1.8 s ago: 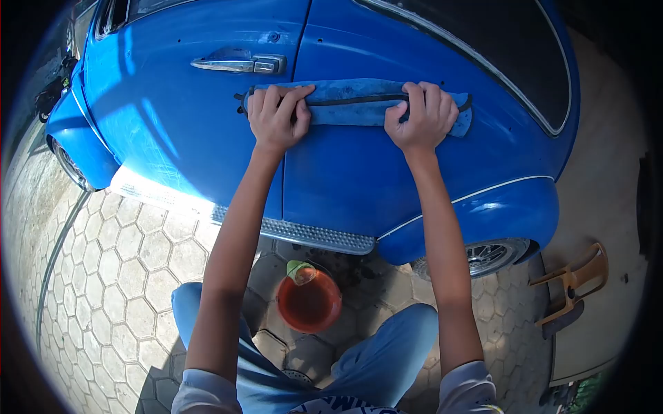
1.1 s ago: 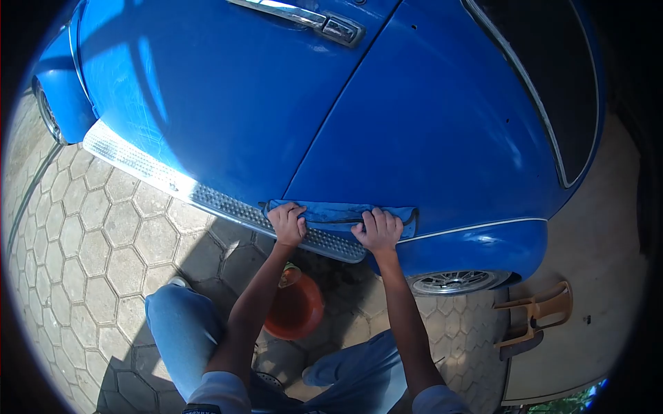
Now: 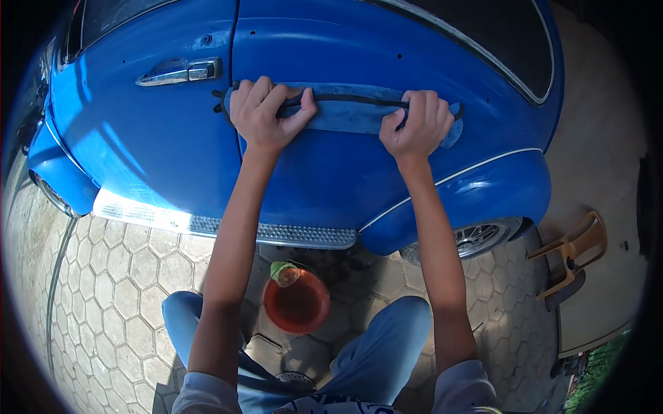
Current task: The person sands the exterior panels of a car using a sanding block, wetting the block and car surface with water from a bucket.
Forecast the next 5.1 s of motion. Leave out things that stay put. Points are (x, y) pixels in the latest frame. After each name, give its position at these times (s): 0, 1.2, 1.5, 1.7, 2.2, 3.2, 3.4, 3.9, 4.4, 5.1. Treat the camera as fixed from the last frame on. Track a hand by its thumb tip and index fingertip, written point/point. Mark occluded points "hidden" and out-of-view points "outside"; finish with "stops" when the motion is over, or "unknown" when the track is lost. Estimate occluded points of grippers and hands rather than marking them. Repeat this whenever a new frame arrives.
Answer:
long blue sanding block with black strap: (345, 108) (400, 80) (332, 123) (330, 156) (320, 220) (297, 235) stops
left hand: (307, 89)/(290, 101) (393, 53)/(377, 50) (297, 119)/(277, 116) (308, 170)/(288, 148) (294, 239)/(289, 215) (278, 243)/(278, 230) (279, 243)/(280, 230) (294, 303)/(294, 301) (296, 297)/(296, 297) (304, 246)/(308, 236)
right hand: (399, 106)/(406, 98) (456, 94)/(465, 84) (376, 126)/(387, 116) (367, 160)/(379, 151) (353, 238)/(350, 214) (321, 247)/(324, 230) (320, 248)/(323, 229) (305, 312)/(303, 307) (305, 314)/(307, 314) (311, 253)/(307, 251)

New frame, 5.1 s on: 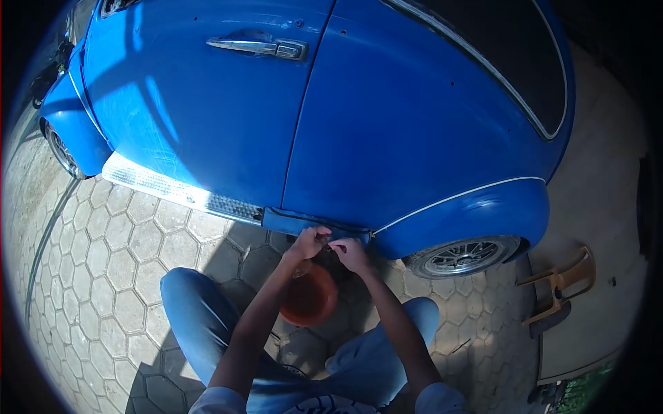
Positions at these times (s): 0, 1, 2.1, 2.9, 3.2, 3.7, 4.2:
left hand: (326, 238)/(330, 230) (289, 239)/(295, 220) (308, 280)/(307, 279) (316, 272)/(313, 273) (328, 208)/(330, 197) (300, 253)/(300, 247) (315, 217)/(313, 206)
right hand: (333, 246)/(329, 243) (332, 247)/(337, 231) (304, 292)/(304, 291) (317, 285)/(316, 285) (337, 198)/(334, 187) (330, 249)/(328, 243) (350, 210)/(354, 201)

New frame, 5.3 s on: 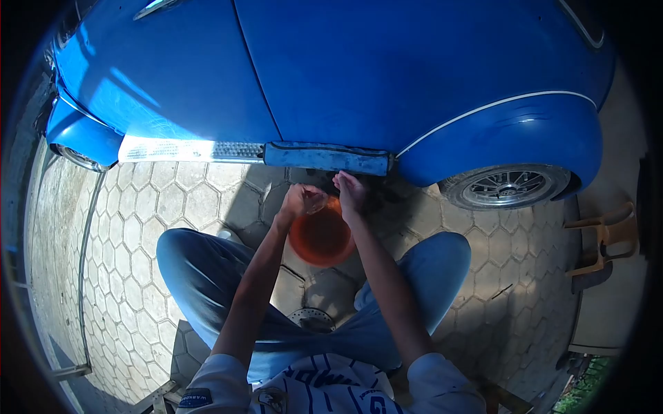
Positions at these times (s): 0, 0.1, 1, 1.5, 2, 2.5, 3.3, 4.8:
long blue sanding block with black strap: (327, 158) (327, 158) (325, 167) (329, 123) (332, 122) (338, 154) (309, 94) (438, 51)
left hand: (323, 195)/(323, 196) (316, 189)/(313, 192) (295, 164)/(302, 152) (292, 122)/(305, 109) (302, 126)/(297, 119) (307, 156)/(306, 152) (263, 109)/(259, 102) (416, 48)/(436, 9)
right hand: (339, 173)/(339, 171) (328, 184)/(330, 183) (348, 183)/(351, 167) (362, 152)/(368, 133) (367, 138)/(370, 126) (366, 161)/(358, 146) (353, 110)/(340, 96) (475, 102)/(490, 82)

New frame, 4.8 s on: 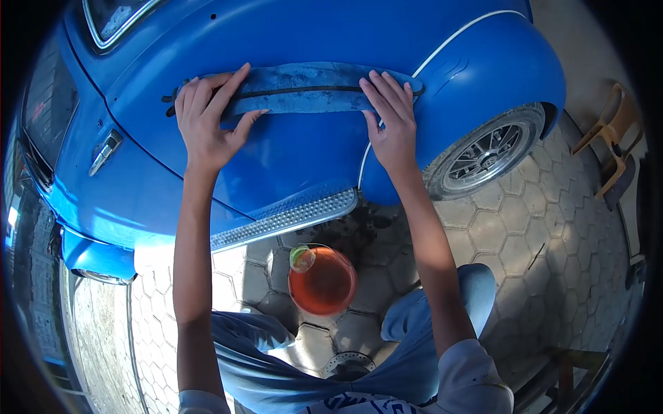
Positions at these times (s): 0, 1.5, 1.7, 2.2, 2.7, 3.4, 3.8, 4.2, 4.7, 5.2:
long blue sanding block with black strap: (302, 88) (463, 50) (442, 84) (437, 137) (512, 25) (492, 17) outside (156, 23) outside (173, 23)
left hand: (261, 112)/(245, 70) (444, 93)/(438, 56) (422, 129)/(417, 97) (393, 172)/(403, 152) (505, 41)/(503, 12) (461, 12)/outside outside (123, 82)/(114, 44) outside (139, 62)/(131, 25)
right hand: (365, 110)/(359, 82) (502, 39)/(479, 17) (448, 57)/(462, 49) (441, 135)/(458, 124) (527, 6)/(531, 8) (518, 19)/(537, 26) outside (160, 16)/outside outside (217, 2)/outside

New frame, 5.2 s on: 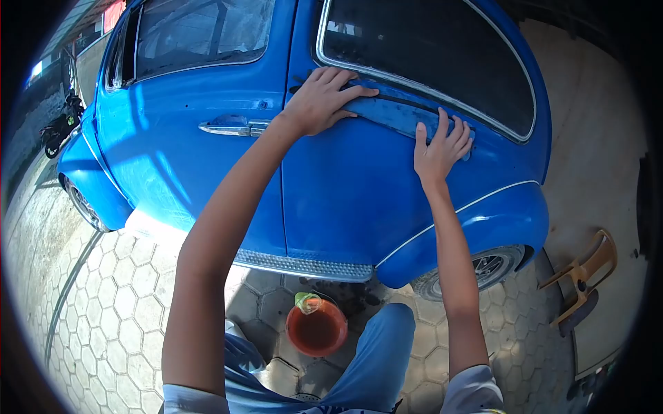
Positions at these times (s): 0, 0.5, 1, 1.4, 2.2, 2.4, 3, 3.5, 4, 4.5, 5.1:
long blue sanding block with black strap: (392, 113) (345, 100) (453, 149) (392, 119) (408, 127) (395, 119) (279, 88) (433, 115) (496, 157) (472, 166) (438, 188)
left hand: (355, 112)/(377, 88) (290, 116)/(300, 81) (433, 144)/(450, 126) (359, 123)/(377, 96) (377, 129)/(395, 103) (365, 121)/(382, 95) (229, 111)/(232, 76) (396, 115)/(412, 87) (487, 155)/(503, 139) (455, 165)/(476, 158) (398, 180)/(426, 179)
right hand: (418, 125)/(441, 111) (365, 116)/(389, 82) (469, 171)/(490, 155) (420, 141)/(442, 117) (433, 150)/(456, 126) (425, 145)/(448, 120) (301, 102)/(314, 65) (450, 142)/(470, 117) (502, 179)/(521, 164) (504, 172)/(501, 180) (472, 194)/(469, 196)

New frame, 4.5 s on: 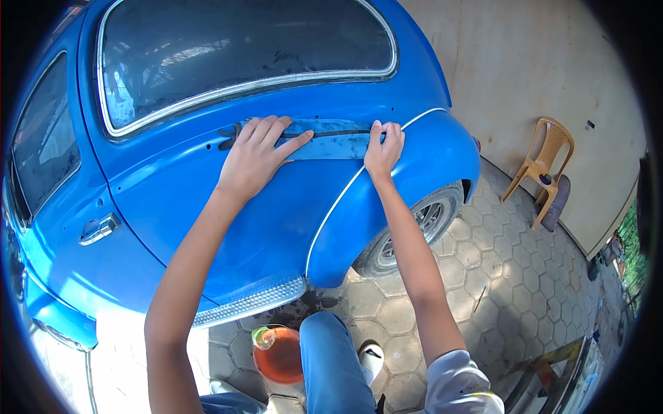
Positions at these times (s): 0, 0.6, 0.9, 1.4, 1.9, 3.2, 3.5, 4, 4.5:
long blue sanding block with black strap: (321, 140) (288, 187) (349, 117) (264, 194) (196, 214) (345, 100) (390, 107) (311, 186) (265, 290)
left hand: (289, 155)/(310, 132) (240, 204)/(266, 188) (320, 128)/(343, 106) (223, 215)/(243, 195) (149, 241)/(150, 218) (319, 108)/(334, 82) (370, 118)/(384, 95) (264, 225)/(284, 203) (234, 312)/(237, 297)
right hand: (374, 123)/(377, 133) (342, 169)/(341, 172) (401, 103)/(396, 106) (326, 171)/(323, 172) (236, 223)/(233, 191) (384, 113)/(388, 86) (417, 120)/(422, 98) (349, 186)/(345, 165) (301, 285)/(286, 271)

